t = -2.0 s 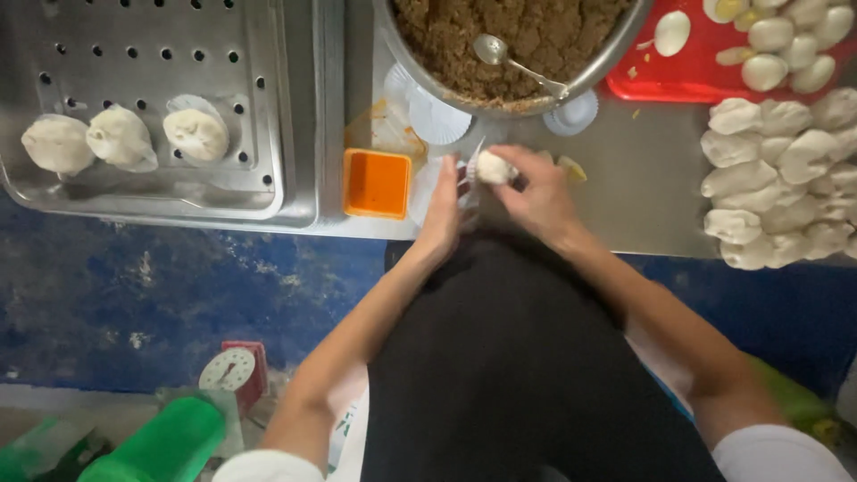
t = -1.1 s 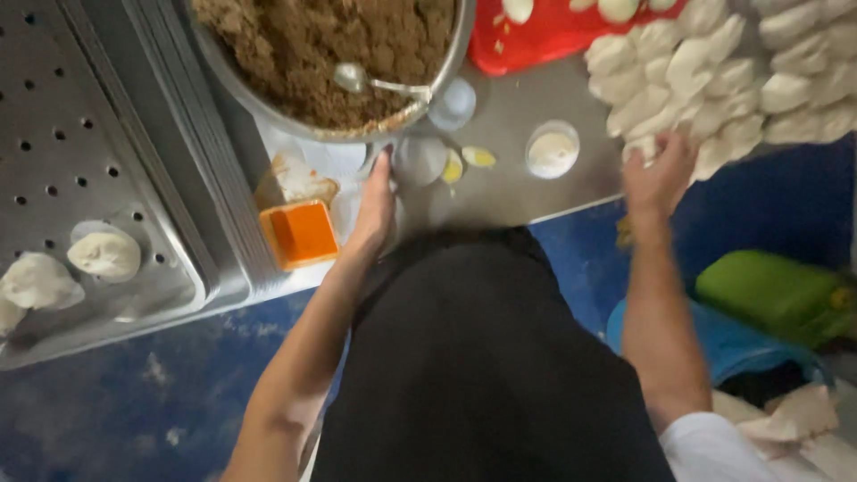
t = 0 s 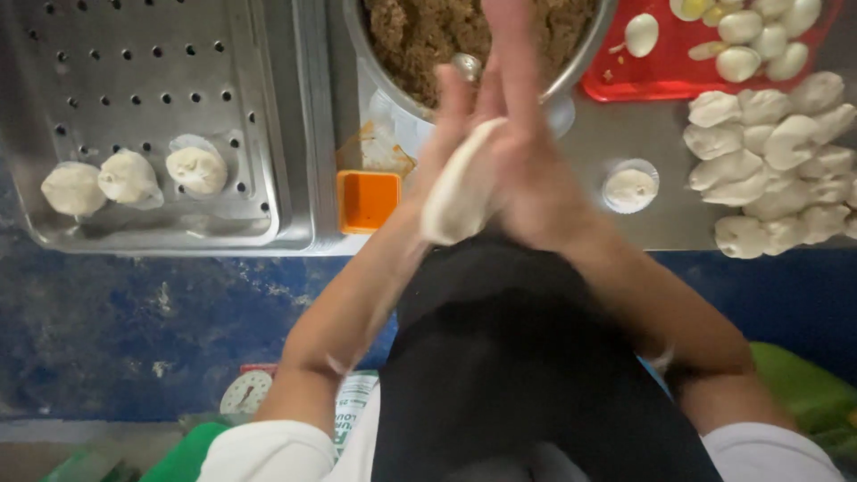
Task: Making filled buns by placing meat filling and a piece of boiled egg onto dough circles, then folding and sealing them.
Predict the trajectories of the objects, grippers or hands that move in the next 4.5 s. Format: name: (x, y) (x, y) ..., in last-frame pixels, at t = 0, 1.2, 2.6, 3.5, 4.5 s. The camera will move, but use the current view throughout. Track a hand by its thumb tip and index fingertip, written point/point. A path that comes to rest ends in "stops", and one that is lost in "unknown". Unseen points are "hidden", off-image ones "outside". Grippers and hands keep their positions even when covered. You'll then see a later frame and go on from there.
white bun dough piece: (462, 183) (399, 130) (383, 132) (397, 106) (445, 128)
metal spoon: (471, 70) hidden (448, 95) (440, 95) (529, 63)
left hand: (424, 87)/(509, 52) (404, 136)/(409, 129) (387, 132)/(394, 123) (382, 111)/(398, 94) (420, 123)/(443, 110)
right hand: (489, 167)/(528, 35) (470, 93)/(475, 97) (487, 102)/(474, 106) (492, 110)/(477, 109) (570, 177)/(572, 159)

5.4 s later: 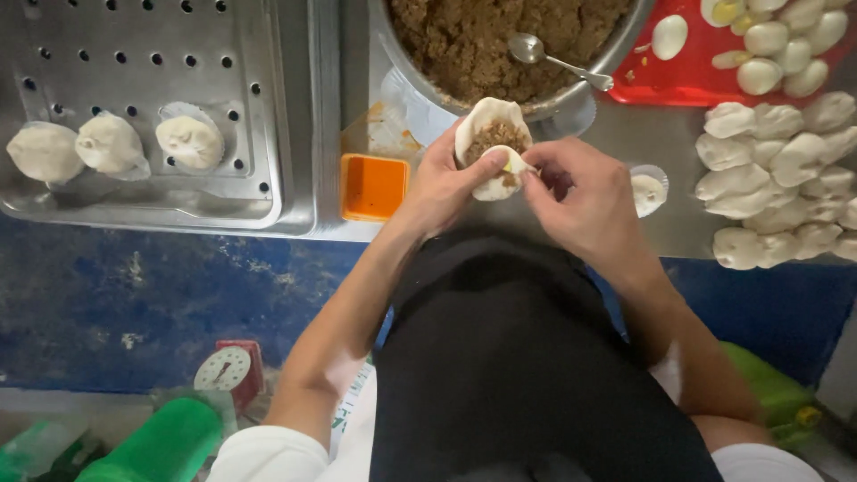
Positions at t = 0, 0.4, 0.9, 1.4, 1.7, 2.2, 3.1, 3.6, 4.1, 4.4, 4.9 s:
white bun dough piece: (493, 147) (501, 163) (491, 100) (505, 127) (522, 145) (527, 158) (518, 178) (513, 154) (513, 156) (510, 155) (507, 168)
boiled egg slice: (506, 162) (506, 171) (500, 110) (517, 146) (521, 157) (513, 161) (505, 164) (501, 165) hidden hidden hidden
left hand: (501, 154)/(502, 117) (508, 178)/(515, 126) (502, 116)/(485, 70) (522, 155)/(505, 91) (531, 171)/(526, 109) (529, 183)/(543, 125) (514, 182)/(550, 144) (476, 138)/(510, 109) (468, 124)/(485, 81) (442, 152)/(486, 90) (458, 169)/(515, 133)
right hand: (525, 170)/(529, 155) (523, 150)/(529, 133) (529, 164)/(540, 139) (559, 153)/(578, 139) (569, 168)/(570, 142) (563, 168)/(568, 144) (541, 185)/(548, 150) (534, 172)/(544, 150) (523, 174)/(528, 158) (526, 173)/(538, 153) (533, 179)/(548, 155)

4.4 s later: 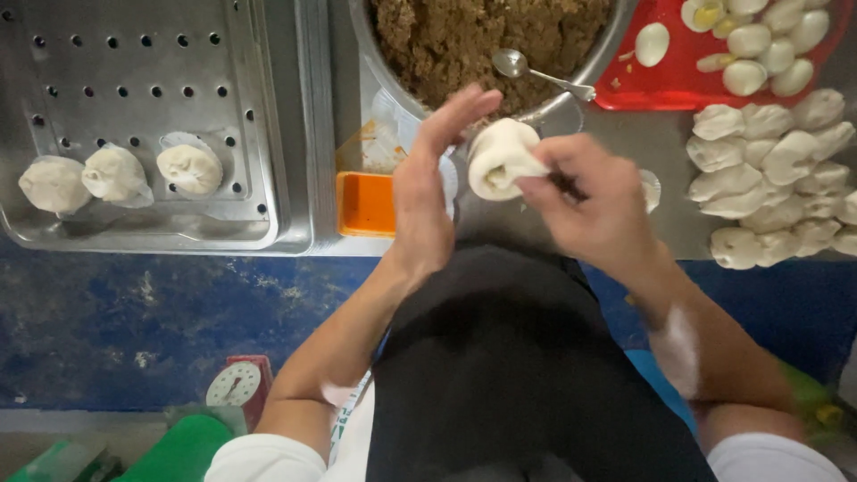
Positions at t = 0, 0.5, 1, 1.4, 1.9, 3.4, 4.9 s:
white bun dough piece: (503, 159) (499, 172) (500, 159) (496, 163) (497, 142) (539, 183) (588, 224)
left hand: (432, 159)/(475, 97) (447, 175)/(505, 138) (433, 120)/(496, 96) (452, 126)/(525, 126) (432, 114)/(500, 105) (390, 148)/(423, 133) (444, 147)/(477, 150)
right hand: (519, 177)/(531, 156) (525, 182)/(538, 158) (530, 171)/(536, 148) (521, 176)/(529, 151) (522, 149)/(530, 131) (529, 191)/(537, 163) (706, 183)/(734, 175)

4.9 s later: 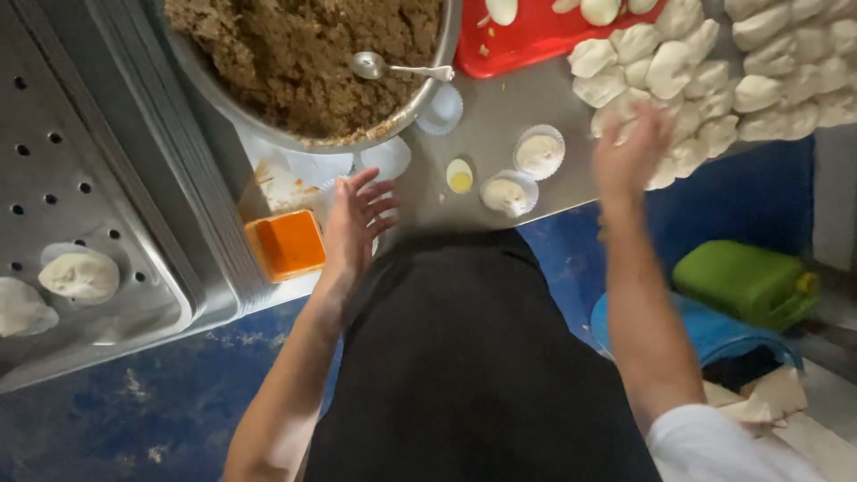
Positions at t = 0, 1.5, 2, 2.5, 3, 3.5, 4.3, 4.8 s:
white bun dough piece: (592, 58) (384, 175) (391, 211) (342, 159) (303, 213) (246, 198) (270, 102) (179, 168)
metal spoon: (398, 68) (398, 68) (398, 68) (398, 68) (388, 83) (256, 35) (262, 94) (290, 115)
left hand: (338, 180)/(377, 169) (240, 112)/(335, 18) (320, 116)/(397, 69) (348, 169)/(361, 156) (278, 218)/(300, 196) (246, 193)/(253, 181) (223, 113)/(257, 93) (151, 165)/(177, 145)
right hand: (602, 123)/(623, 108) (370, 131)/(372, 48) (389, 216)/(372, 163) (392, 209)/(369, 144) (416, 83)/(434, 54) (295, 67)/(297, 60) (317, 116)/(290, 100) (317, 120)/(312, 122)

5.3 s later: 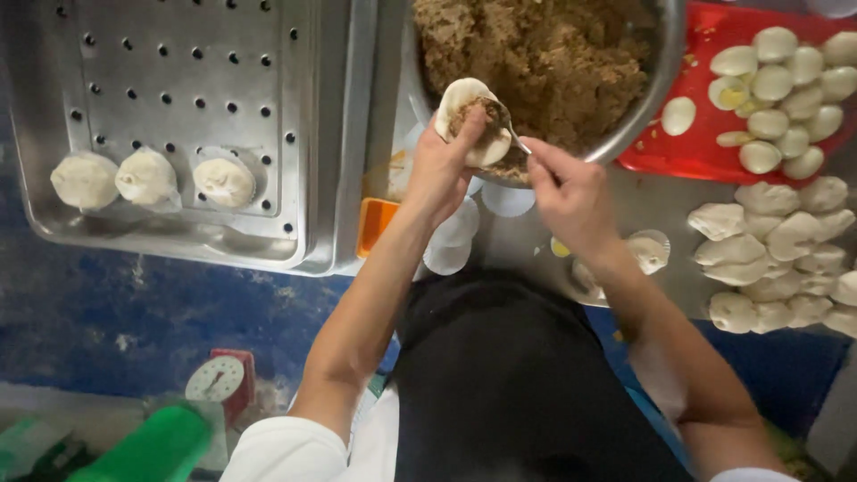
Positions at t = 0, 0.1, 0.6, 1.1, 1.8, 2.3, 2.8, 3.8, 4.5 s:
white bun dough piece: (474, 122) (481, 122) (478, 139) (474, 142) (482, 147) (471, 175) (502, 241) (528, 234) (514, 229)
metal spoon: (513, 134) (529, 134) (549, 139) (543, 161) (583, 145) (609, 163) stops
boiled egg slice: (560, 246) (560, 246) (560, 246) (560, 246) (560, 246) (560, 246) (534, 236) (535, 246) (519, 235)
left hand: (472, 115)/(478, 102) (485, 115)/(484, 97) (481, 131)/(480, 109) (486, 139)/(480, 116) (460, 133)/(475, 118) (464, 169)/(472, 150) (509, 244)/(510, 227) (536, 241)/(540, 212) (515, 238)/(524, 207)
right hand: (535, 160)/(525, 138) (546, 163)/(541, 137) (555, 174)/(553, 148) (547, 194)/(543, 167) (564, 180)/(560, 157) (567, 226)/(580, 221) (536, 240)/(545, 224) (558, 260)/(562, 243) (561, 152)/(560, 137)

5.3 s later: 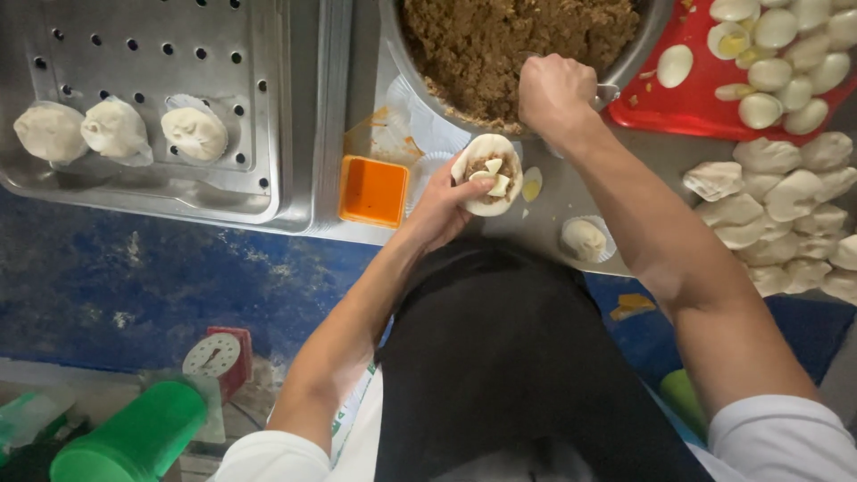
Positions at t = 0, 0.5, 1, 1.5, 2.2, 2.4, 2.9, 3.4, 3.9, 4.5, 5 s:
white bun dough piece: (489, 174) (494, 169) (513, 162) (522, 162) (557, 176) (559, 185) (555, 194) (548, 208) (542, 218) (543, 195) (541, 176)
boiled egg slice: (493, 178) (499, 176) (519, 173) (532, 173) (565, 188) (564, 194) (561, 195) hidden hidden hidden hidden
small boiled egg fragment: (510, 137) (502, 154) (517, 152) (518, 153) (555, 168) (556, 173) (558, 181) hidden hidden hidden hidden
left hand: (489, 181)/(496, 150) (476, 151)/(502, 137) (501, 152)/(520, 134) (519, 164)/(527, 137) (555, 182)/(562, 148) (557, 189)/(566, 153) (559, 200)/(572, 162) (552, 219)/(578, 182) (534, 225)/(571, 172) (537, 199)/(557, 159) (531, 177)/(540, 144)
right hand: (537, 97)/(541, 94) (509, 162)/(513, 149) (542, 205)/(533, 207) (548, 197)/(555, 185) (591, 199)/(598, 187) (594, 206)/(607, 192) (584, 204)/(592, 182) (567, 218)/(571, 205) (552, 234)/(554, 212) (552, 209)/(561, 196) (553, 196)/(568, 178)

